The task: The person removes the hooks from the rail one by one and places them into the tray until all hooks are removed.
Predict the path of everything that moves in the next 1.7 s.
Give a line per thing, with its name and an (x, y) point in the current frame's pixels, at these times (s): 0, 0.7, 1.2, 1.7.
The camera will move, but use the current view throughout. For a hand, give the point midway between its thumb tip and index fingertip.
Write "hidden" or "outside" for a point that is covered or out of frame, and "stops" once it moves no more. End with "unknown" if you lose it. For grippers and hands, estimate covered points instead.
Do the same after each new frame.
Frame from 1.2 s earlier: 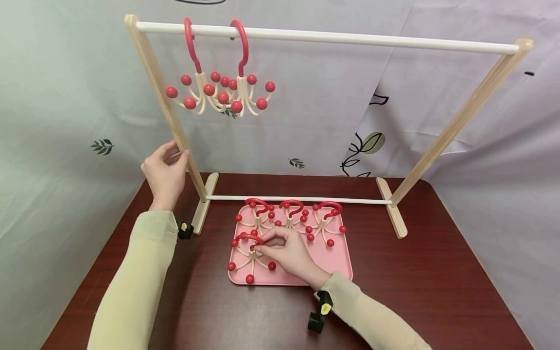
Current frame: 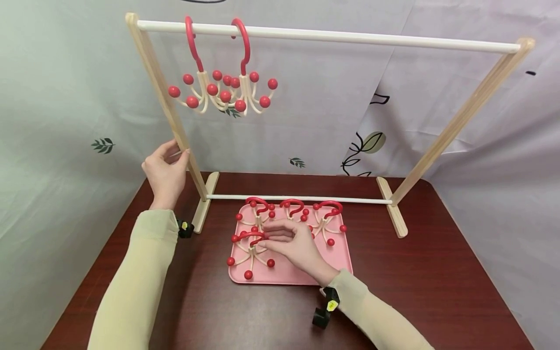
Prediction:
right hand: (257, 236) (287, 162) (269, 81) unknown

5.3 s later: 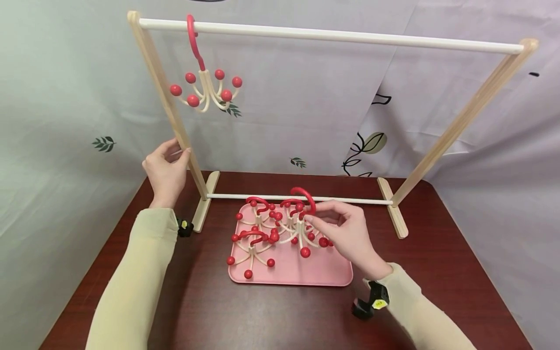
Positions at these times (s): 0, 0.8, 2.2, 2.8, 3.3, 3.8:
red and cream multi-prong hook: (300, 226) (291, 254) (287, 253) stops
right hand: (305, 216) (293, 249) (291, 250) (311, 214) (323, 169) unknown

